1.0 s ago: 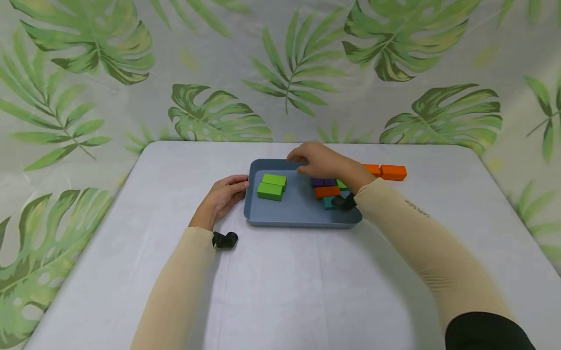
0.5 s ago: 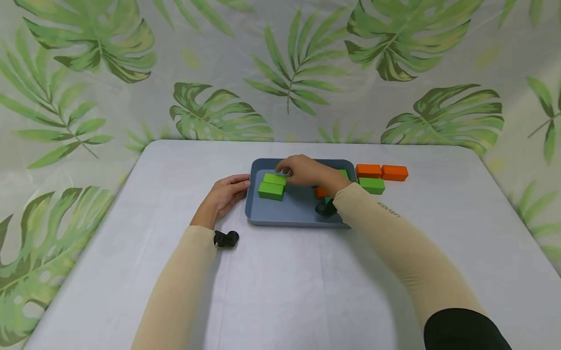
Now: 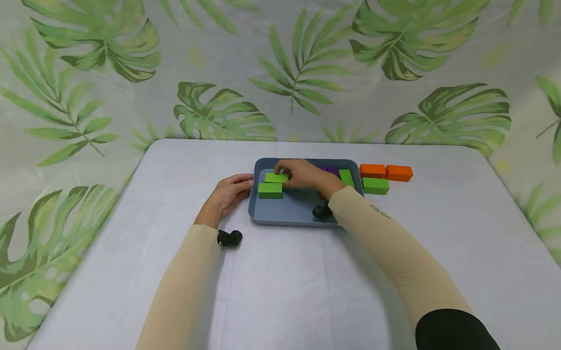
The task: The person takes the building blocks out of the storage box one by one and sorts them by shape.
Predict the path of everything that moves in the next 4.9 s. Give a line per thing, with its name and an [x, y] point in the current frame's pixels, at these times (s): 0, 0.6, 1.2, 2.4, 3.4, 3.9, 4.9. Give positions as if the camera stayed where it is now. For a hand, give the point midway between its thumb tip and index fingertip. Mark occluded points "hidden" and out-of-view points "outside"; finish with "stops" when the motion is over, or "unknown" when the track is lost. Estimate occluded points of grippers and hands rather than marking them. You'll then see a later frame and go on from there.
thick green block: [277, 179] [279, 177] [286, 172] [376, 167] [410, 188] [405, 189] [405, 188]
right hand: [283, 180] [287, 177] [294, 172] [384, 169] [416, 189] [410, 189] [410, 187]

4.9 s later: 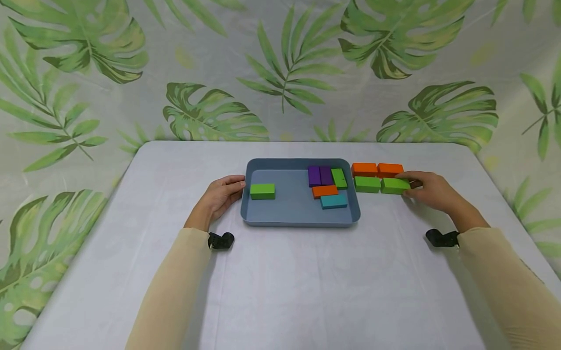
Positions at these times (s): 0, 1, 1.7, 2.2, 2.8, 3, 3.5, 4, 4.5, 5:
thick green block: [263, 192] [263, 192] [263, 192] [263, 192] [262, 192] [262, 192] [266, 191] [267, 191] [263, 185] [285, 177]
right hand: [402, 185] [382, 155] [303, 168] [273, 181] [265, 190] [265, 189] [266, 191] [268, 190] [265, 184] [287, 176]

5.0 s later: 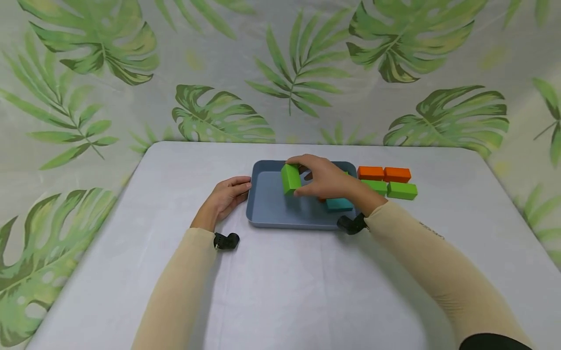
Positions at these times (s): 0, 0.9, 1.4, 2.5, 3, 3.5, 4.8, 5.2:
thick green block: [291, 179] [358, 172] [433, 167] [424, 183] stops
right hand: [293, 178] [360, 172] [431, 168] [423, 182] [422, 183] [421, 183] [383, 155] [346, 158]

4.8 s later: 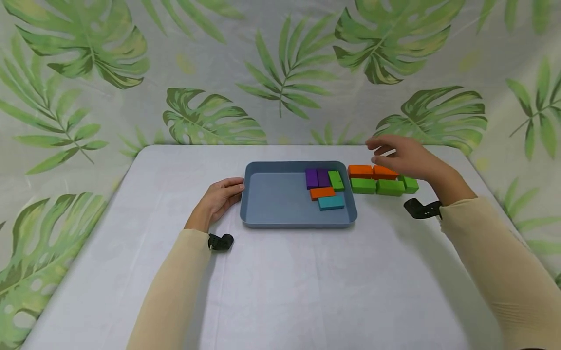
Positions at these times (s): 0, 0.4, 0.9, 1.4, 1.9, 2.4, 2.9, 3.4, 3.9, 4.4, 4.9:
flat purple block: [311, 179] [311, 179] [311, 179] [311, 180] [311, 183] [309, 183] [306, 170] [302, 168] [344, 177] [386, 188] [394, 193]
right hand: [371, 154] [335, 157] [320, 167] [315, 177] [311, 182] [309, 184] [305, 170] [303, 169] [344, 178] [385, 190] [393, 195]

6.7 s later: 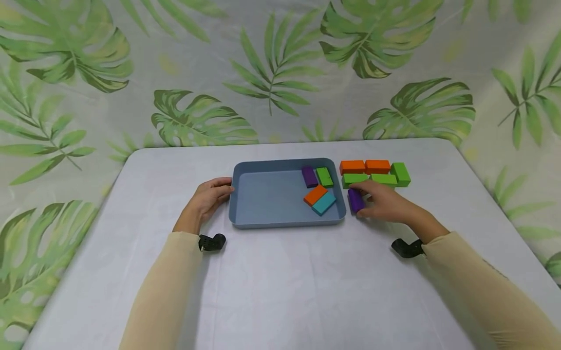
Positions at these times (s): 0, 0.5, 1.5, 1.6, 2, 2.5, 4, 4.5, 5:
right hand: [356, 200] [354, 201] [354, 202] [354, 202] [362, 185] [345, 171] [309, 179] stops

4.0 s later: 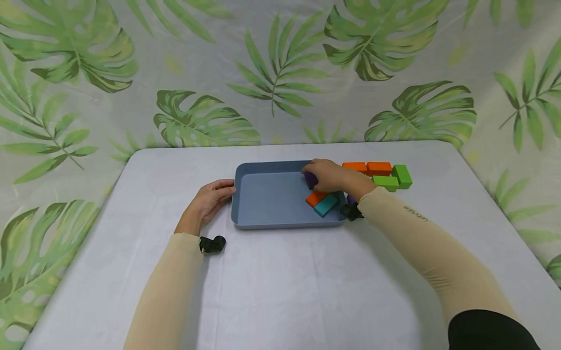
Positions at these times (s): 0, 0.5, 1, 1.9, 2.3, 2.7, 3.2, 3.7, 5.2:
flat purple block: [310, 179] [309, 180] [307, 180] [307, 178] [307, 169] [322, 171] [358, 171] [375, 174] [382, 195]
right hand: [311, 180] [310, 179] [308, 181] [308, 177] [310, 170] [324, 170] [359, 173] [375, 175] [383, 196]

